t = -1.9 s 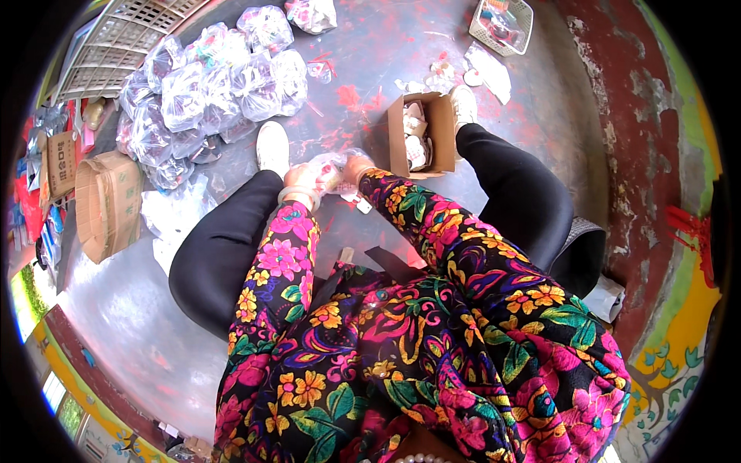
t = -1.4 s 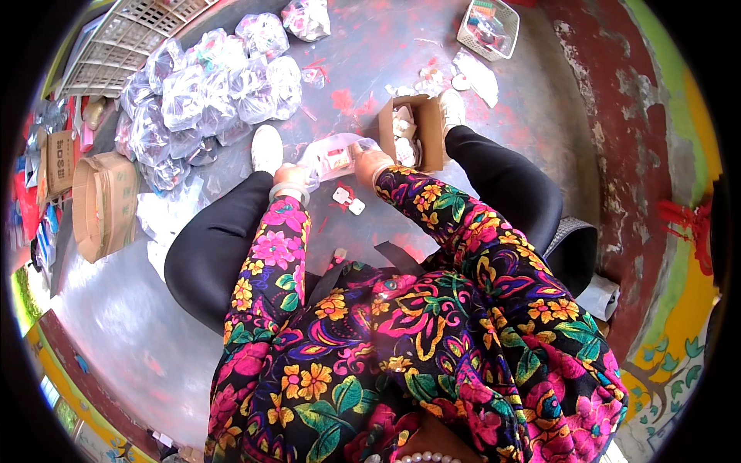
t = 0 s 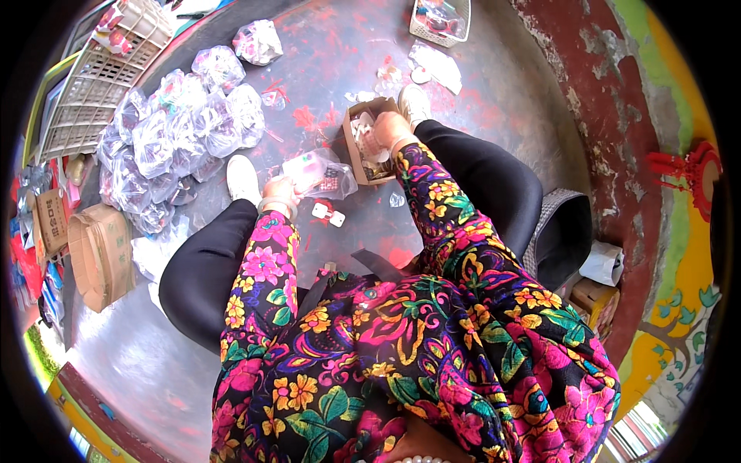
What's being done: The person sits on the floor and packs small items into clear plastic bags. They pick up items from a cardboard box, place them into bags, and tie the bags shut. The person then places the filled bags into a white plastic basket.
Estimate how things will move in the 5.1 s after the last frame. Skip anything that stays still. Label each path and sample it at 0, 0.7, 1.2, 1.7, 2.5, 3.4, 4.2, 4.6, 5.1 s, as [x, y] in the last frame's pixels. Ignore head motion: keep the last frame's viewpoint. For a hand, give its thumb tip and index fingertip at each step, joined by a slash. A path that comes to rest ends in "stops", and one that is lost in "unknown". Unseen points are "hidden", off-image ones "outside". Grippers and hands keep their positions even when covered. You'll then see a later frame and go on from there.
pale pink and white packets: [372, 142] [313, 184] hidden hidden hidden hidden hidden hidden hidden
small white carded packets: hidden hidden hidden hidden [373, 124] [315, 171] hidden hidden hidden
right hand: [373, 133]/[379, 129] [332, 180]/[329, 179] [339, 137]/[334, 138] [380, 155]/[382, 156] [385, 123]/[384, 124] [338, 173]/[331, 174] [362, 103]/[358, 110] [379, 176]/[369, 166] [376, 173]/[375, 168]

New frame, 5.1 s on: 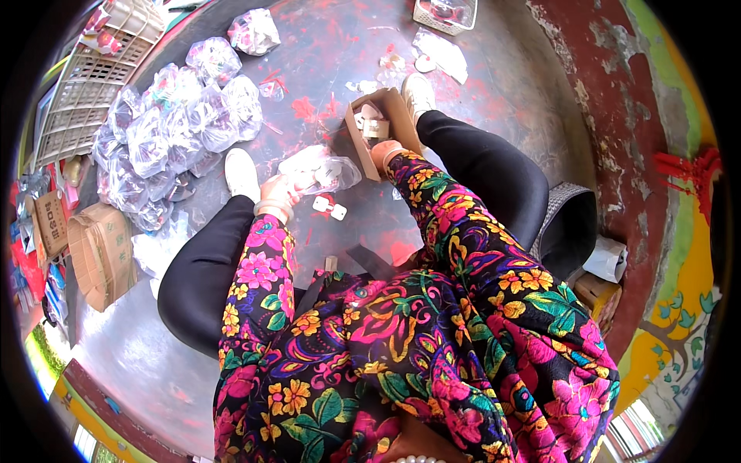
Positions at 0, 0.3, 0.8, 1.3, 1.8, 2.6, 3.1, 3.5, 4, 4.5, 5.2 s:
clear plastic bag: [320, 171] [319, 170] [320, 167] [303, 161] [299, 151] [292, 165] [295, 169] [310, 165] [305, 171] stops
yellow item in clear wrapper: hidden hidden [377, 142] [301, 155] [300, 155] [305, 166] hidden hidden hidden hidden hidden
small black and silver trinket: hidden hidden [388, 123] [318, 180] [362, 234] stops
left hand: [284, 176]/[291, 176] [283, 175]/[289, 174] [286, 168]/[291, 168] [278, 146]/[304, 143] [290, 151]/[296, 141] [283, 175]/[287, 171] [284, 179]/[287, 171] [273, 168]/[278, 166] [276, 178]/[281, 174] [279, 176]/[282, 170] [280, 168]/[286, 164]
right hand: [377, 165]/[375, 160] [385, 161]/[371, 152] [400, 138]/[384, 124] [329, 169]/[311, 161] [312, 155]/[318, 140] [316, 168]/[317, 156] [299, 172]/[299, 175] [360, 228]/[360, 232] [382, 224]/[380, 221] [401, 210]/[386, 214] [414, 213]/[413, 209]

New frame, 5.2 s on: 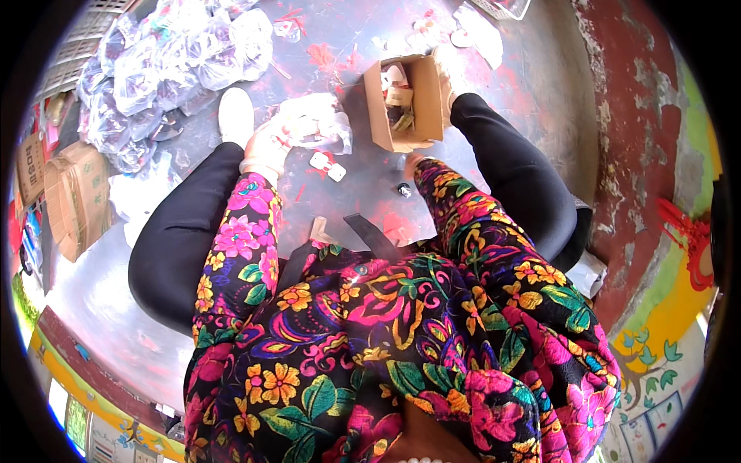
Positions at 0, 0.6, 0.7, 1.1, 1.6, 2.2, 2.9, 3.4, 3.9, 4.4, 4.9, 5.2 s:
clear plastic bag: [314, 123] [309, 122] [307, 120] [304, 118] [305, 114] [304, 116] [319, 108] [321, 109] [322, 114] [323, 108] [320, 110] [315, 111]
small black and silver trinket: [404, 190] [357, 187] [318, 164] [294, 140] [294, 139] hidden hidden hidden hidden hidden hidden hidden
white cards with accessories: hidden hidden hidden [393, 78] [393, 78] [393, 78] [393, 78] [390, 79] [394, 77] [369, 76] [329, 102] [312, 107]
left hand: [285, 114]/[292, 110] [275, 124]/[282, 117] [275, 123]/[283, 116] [281, 124]/[283, 122] [284, 121]/[284, 120] [279, 122]/[278, 125] [294, 117]/[293, 124] [287, 114]/[291, 120] [287, 114]/[292, 118] [290, 110]/[299, 113] stops
right hand: [410, 187]/[410, 183] [361, 190]/[362, 187] [333, 167]/[333, 165] [334, 133]/[348, 120] [337, 120]/[349, 111] [333, 98]/[334, 99] [343, 75]/[346, 59] [394, 74]/[406, 69] [404, 81]/[406, 80] [393, 84]/[398, 84] [358, 102]/[348, 102] [327, 108]/[325, 110]

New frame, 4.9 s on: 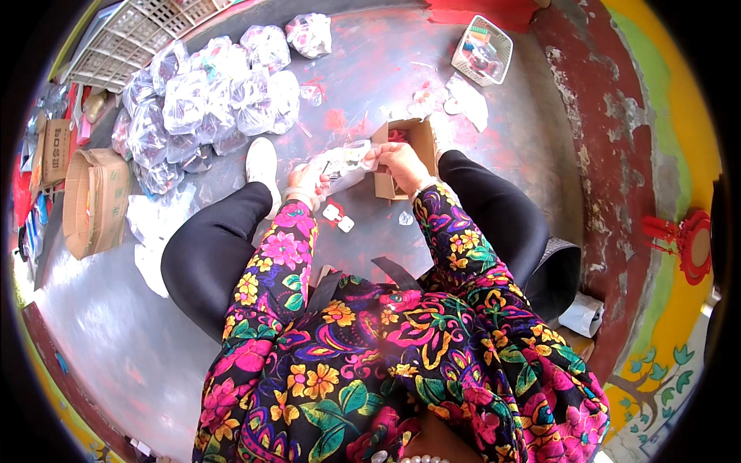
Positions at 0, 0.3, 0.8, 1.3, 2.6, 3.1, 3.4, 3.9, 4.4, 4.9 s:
clear plastic bag: [342, 166] [334, 167] [334, 171] [339, 170] [333, 169] [333, 173] [338, 171] [335, 174] [332, 172] [326, 174]
white cards with accessories: [352, 156] [331, 164] hidden hidden hidden hidden hidden hidden hidden hidden
red hair accessory: [397, 135] [397, 135] [397, 135] [397, 135] [397, 135] [397, 135] [397, 135] [394, 140] [424, 131] [321, 182]
left hand: [311, 165]/[317, 167] [313, 167]/[318, 168] [311, 167]/[315, 169] [307, 168]/[312, 169] [305, 169]/[309, 171] [301, 171]/[310, 171] [303, 170]/[311, 170] [304, 173]/[310, 176] [300, 168]/[307, 169] [296, 174]/[303, 173]
right hand: [375, 158]/[367, 158] [344, 166]/[342, 168] [356, 152]/[351, 155] [396, 155]/[395, 149] [345, 167]/[344, 164] [373, 136]/[368, 131] [403, 149]/[403, 144] [385, 145]/[386, 145] [433, 134]/[429, 134] [336, 190]/[337, 188]

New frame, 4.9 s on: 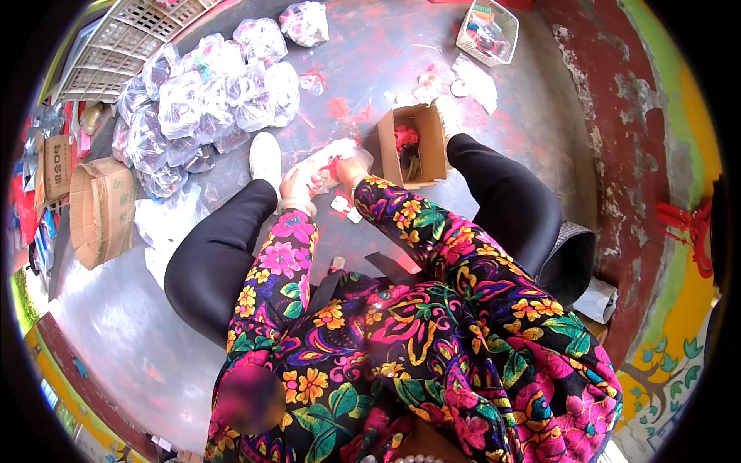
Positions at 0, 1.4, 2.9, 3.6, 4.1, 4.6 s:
pink fabric accessory: [405, 137] hidden [378, 129] [329, 155] [332, 152] [324, 160]
right hand: [344, 180]/[345, 178] [372, 129]/[365, 128] [393, 123]/[384, 119] [347, 166]/[345, 164] [339, 176]/[336, 172] [332, 167]/[338, 157]

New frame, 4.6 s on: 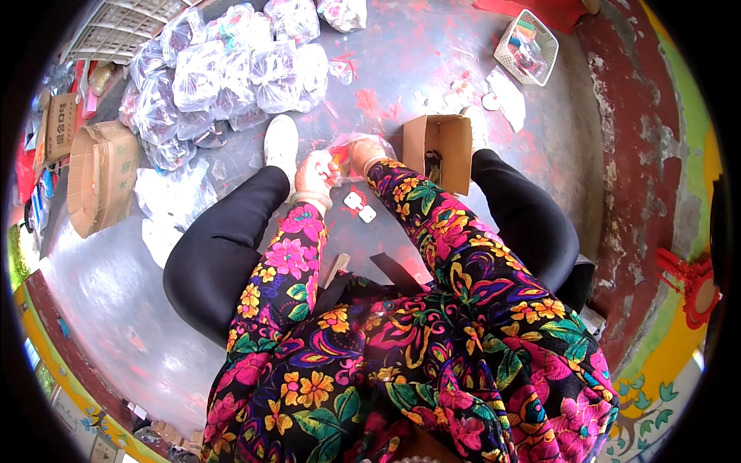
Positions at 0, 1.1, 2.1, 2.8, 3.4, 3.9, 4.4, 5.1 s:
pink fabric accessory: [342, 154] [362, 159] [363, 152] [362, 159] [365, 156] [364, 156] [361, 157] hidden
long white card packet: hidden hidden hidden hidden hidden [415, 156] [442, 141] [348, 155]
right hand: [348, 162]/[356, 153] [445, 147]/[446, 149] [441, 126]/[449, 134] [462, 110]/[454, 112] [411, 152]/[411, 156] [419, 155]/[424, 155] [459, 136]/[459, 138] [365, 155]/[361, 156]

